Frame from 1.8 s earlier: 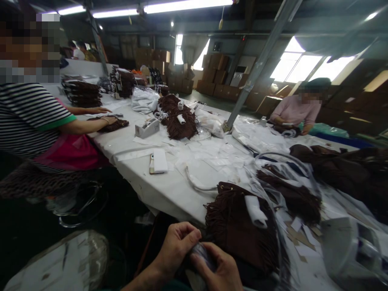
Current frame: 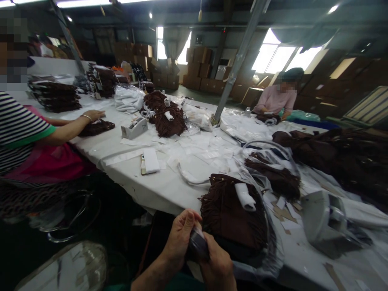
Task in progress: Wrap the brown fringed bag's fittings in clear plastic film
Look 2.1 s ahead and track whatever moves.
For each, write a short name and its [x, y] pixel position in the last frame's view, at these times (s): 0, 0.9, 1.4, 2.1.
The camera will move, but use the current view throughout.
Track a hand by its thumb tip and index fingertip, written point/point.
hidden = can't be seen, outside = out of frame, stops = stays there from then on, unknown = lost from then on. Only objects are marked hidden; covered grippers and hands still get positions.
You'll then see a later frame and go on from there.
plastic-wrapped bag strap: [198, 242] [211, 252] [212, 247] [222, 241]
left hand: [191, 209]/[199, 219] [211, 221]/[209, 234] [210, 215]/[202, 228] [237, 270]/[234, 227]
right hand: [199, 243]/[195, 232] [206, 258]/[211, 264] [203, 254]/[205, 245] [217, 249]/[216, 238]

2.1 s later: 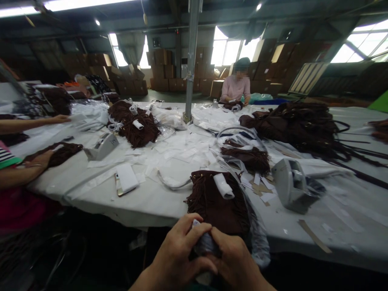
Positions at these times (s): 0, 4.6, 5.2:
plastic-wrapped bag strap: [204, 241] outside outside
left hand: [217, 270]/[211, 224] outside outside/[160, 287]
right hand: [203, 250]/[201, 239] outside outside

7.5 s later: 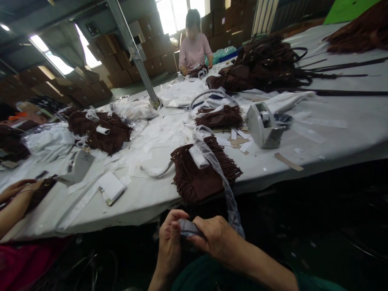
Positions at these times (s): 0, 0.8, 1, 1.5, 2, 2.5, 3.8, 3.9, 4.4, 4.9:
plastic-wrapped bag strap: [188, 229] [189, 226] [187, 223] [190, 226] [192, 230] [188, 221] [188, 229] [188, 228] [191, 225] [186, 211]
left hand: [174, 220]/[184, 216] [203, 232]/[199, 214] [175, 209]/[180, 212] [182, 209]/[184, 213] [202, 235]/[198, 213] [178, 202]/[173, 202] [201, 224]/[194, 223] [190, 217]/[185, 218] [208, 244]/[200, 211] [173, 197]/[173, 205]
right hand: [188, 236]/[193, 230] [192, 243]/[193, 229] [185, 238]/[189, 223] [189, 251]/[190, 225] [196, 248]/[195, 235] [185, 239]/[191, 219] [195, 234]/[197, 229] [192, 240]/[199, 225] [196, 227]/[204, 227] [187, 227]/[191, 201]

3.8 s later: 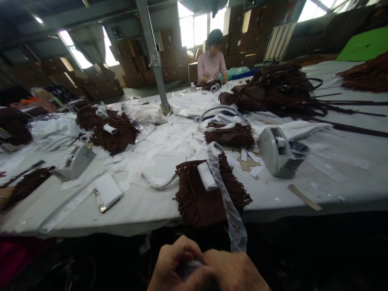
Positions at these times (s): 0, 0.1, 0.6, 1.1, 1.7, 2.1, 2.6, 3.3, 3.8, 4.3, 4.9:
plastic-wrapped bag strap: [192, 270] [193, 271] [198, 268] [193, 249] [181, 252] [177, 255] [183, 246] [178, 241] [161, 71] [126, 106] [194, 134]
left hand: [209, 269]/[199, 261] [197, 259]/[188, 254] outside/[208, 249] [181, 229]/[178, 236] [161, 223]/[162, 231] [157, 223]/[160, 233] [163, 214]/[163, 221] [173, 214]/[175, 217] [134, 13]/[143, 51] [100, 76]/[107, 91] [191, 101]/[187, 117]
right hand: [202, 283]/[202, 269] outside/[205, 266] [206, 275]/[211, 271] [193, 271]/[198, 233] [192, 276]/[188, 258] outside/[183, 253] [183, 281]/[182, 238] [182, 245]/[192, 235] [185, 40]/[218, 56] [237, 132]/[239, 130] [215, 114]/[207, 108]

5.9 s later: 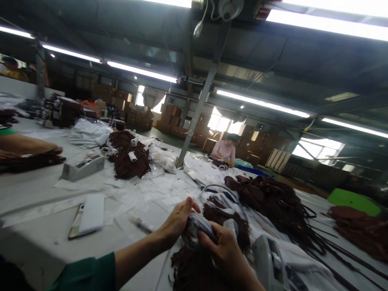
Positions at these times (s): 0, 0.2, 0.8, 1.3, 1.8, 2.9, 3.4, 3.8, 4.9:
brown fringed bag: [200, 267] [200, 267] [200, 267] [200, 267] [200, 267] [200, 267] [208, 272] [197, 278] outside
plastic-wrapped bag strap: [199, 227] [204, 236] [206, 239] [206, 237] [206, 234] [211, 239] [203, 203] [195, 228] [218, 244]
left hand: [191, 195]/[198, 212] [205, 219]/[205, 230] [214, 247]/[220, 213] [208, 209]/[209, 219] [206, 208]/[202, 218] [227, 257]/[225, 230] [205, 178]/[205, 179] [209, 217]/[208, 215] [220, 211]/[216, 215]
right hand: [198, 230]/[201, 238] [198, 237]/[202, 245] [203, 249]/[203, 252] [203, 242]/[205, 246] [199, 241]/[199, 238] [209, 245]/[207, 236] [233, 222]/[224, 208] [214, 231]/[199, 221] [219, 252]/[215, 253]

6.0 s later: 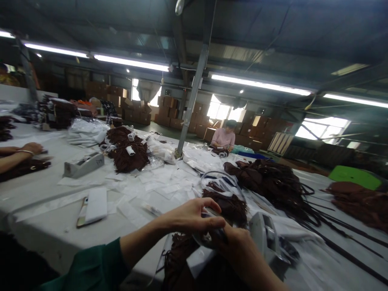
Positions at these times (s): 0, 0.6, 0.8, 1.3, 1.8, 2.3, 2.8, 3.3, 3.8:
brown fringed bag: [195, 264] [206, 274] [205, 268] [207, 275] [208, 273] [185, 260] [183, 250] stops
plastic-wrapped bag strap: [209, 226] [211, 226] [215, 218] [212, 240] [204, 229] [194, 229] [198, 244] [195, 245] [196, 246]
left hand: [227, 221]/[222, 215] [231, 209]/[224, 210] [220, 192]/[213, 197] [222, 225]/[214, 232] [208, 214]/[201, 223] [196, 215]/[190, 222] [194, 243]/[188, 255] [190, 243]/[185, 258] [188, 243]/[185, 257]

